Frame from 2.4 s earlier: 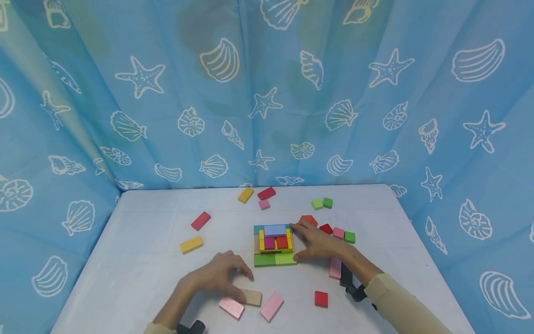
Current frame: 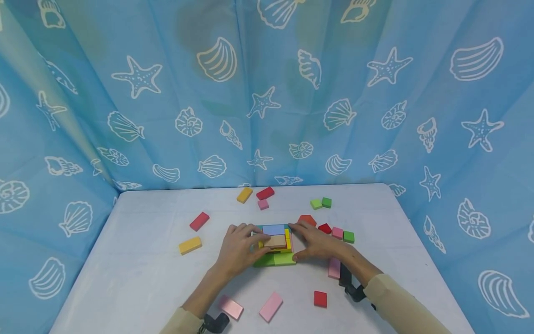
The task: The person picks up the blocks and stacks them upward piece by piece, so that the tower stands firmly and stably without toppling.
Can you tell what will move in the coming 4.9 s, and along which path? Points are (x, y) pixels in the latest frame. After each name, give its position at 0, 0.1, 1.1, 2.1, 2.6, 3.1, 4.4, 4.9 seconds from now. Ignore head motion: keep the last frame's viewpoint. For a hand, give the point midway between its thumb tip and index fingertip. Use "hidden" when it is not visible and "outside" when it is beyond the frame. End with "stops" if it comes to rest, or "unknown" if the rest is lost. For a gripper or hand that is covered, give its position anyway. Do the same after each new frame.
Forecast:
yellow rectangular block: (190, 246) (190, 246) (190, 246) (190, 246) (191, 245) (192, 244) (263, 225) (274, 227)
left hand: (275, 241) (275, 241) (276, 241) (260, 232) (231, 223) (203, 240) (265, 225) (276, 226)

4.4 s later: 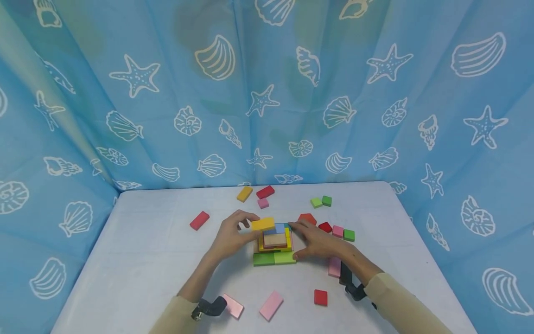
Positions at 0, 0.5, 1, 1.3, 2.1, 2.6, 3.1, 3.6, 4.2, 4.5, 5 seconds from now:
yellow rectangular block: (263, 224) (274, 226) stops
pink rectangular block: (271, 305) (271, 305) (271, 305) (271, 305) (271, 305) (271, 305) (272, 305) (273, 295) (272, 248) (274, 241) (275, 239)
left hand: (265, 224) (276, 225) (275, 225) (276, 225) (269, 223) (270, 272) (278, 298) (277, 290) (274, 247) (275, 241) (275, 240)

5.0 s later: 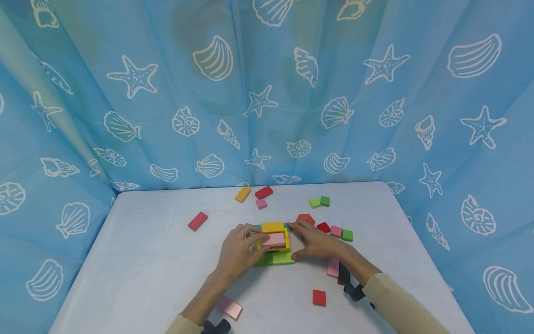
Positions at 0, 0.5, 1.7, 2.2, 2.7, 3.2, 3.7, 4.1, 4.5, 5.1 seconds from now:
pink rectangular block: (229, 307) (229, 307) (229, 307) (229, 307) (229, 307) (229, 308) (230, 304) (242, 274) (259, 229) (273, 224)
left hand: (274, 240) (275, 238) (275, 238) (270, 243) (243, 286) (233, 292) (235, 291) (244, 266) (258, 228) (271, 222)

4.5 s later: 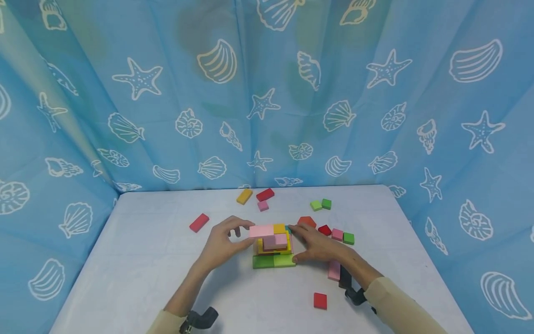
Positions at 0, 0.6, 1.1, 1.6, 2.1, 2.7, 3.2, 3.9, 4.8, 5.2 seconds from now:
pink rectangular block: (261, 231) (274, 226) stops
red rectangular block: (199, 223) (199, 223) (199, 223) (199, 223) (199, 223) (199, 222) (206, 222) (263, 233) (271, 239) (273, 237)
left hand: (260, 230) (273, 224) (273, 225) (273, 225) (259, 220) (203, 221) (208, 222) (262, 232) (269, 236) (270, 234)

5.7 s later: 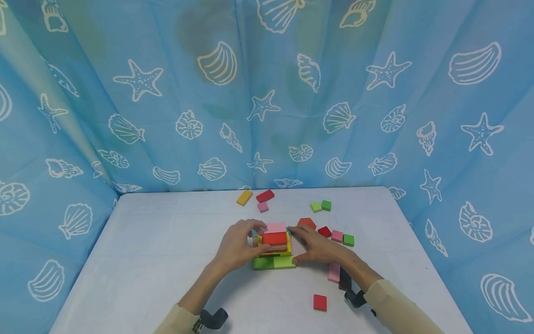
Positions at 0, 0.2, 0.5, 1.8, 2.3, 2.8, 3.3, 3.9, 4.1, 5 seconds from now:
yellow rectangular block: (244, 198) (244, 198) (244, 198) (244, 198) (245, 197) (245, 197) (244, 197) (243, 198) (247, 199) (275, 224)
left hand: (272, 234) (273, 234) (274, 234) (246, 208) (246, 201) (246, 201) (245, 201) (243, 200) (247, 201) (272, 223)

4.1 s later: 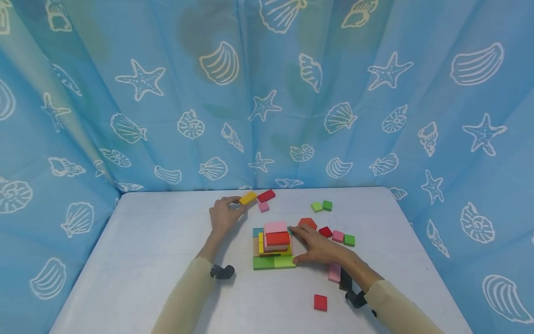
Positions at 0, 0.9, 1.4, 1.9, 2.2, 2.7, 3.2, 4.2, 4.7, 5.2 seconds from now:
yellow rectangular block: (248, 199) (276, 224) stops
red rectangular block: (266, 196) (266, 196) (266, 196) (266, 196) (266, 196) (266, 196) (266, 197) (265, 197) (262, 195) (264, 213)
left hand: (248, 201) (273, 223) (273, 225) (273, 225) (269, 213) (260, 199) (264, 197) (264, 198) (261, 197) (260, 214)

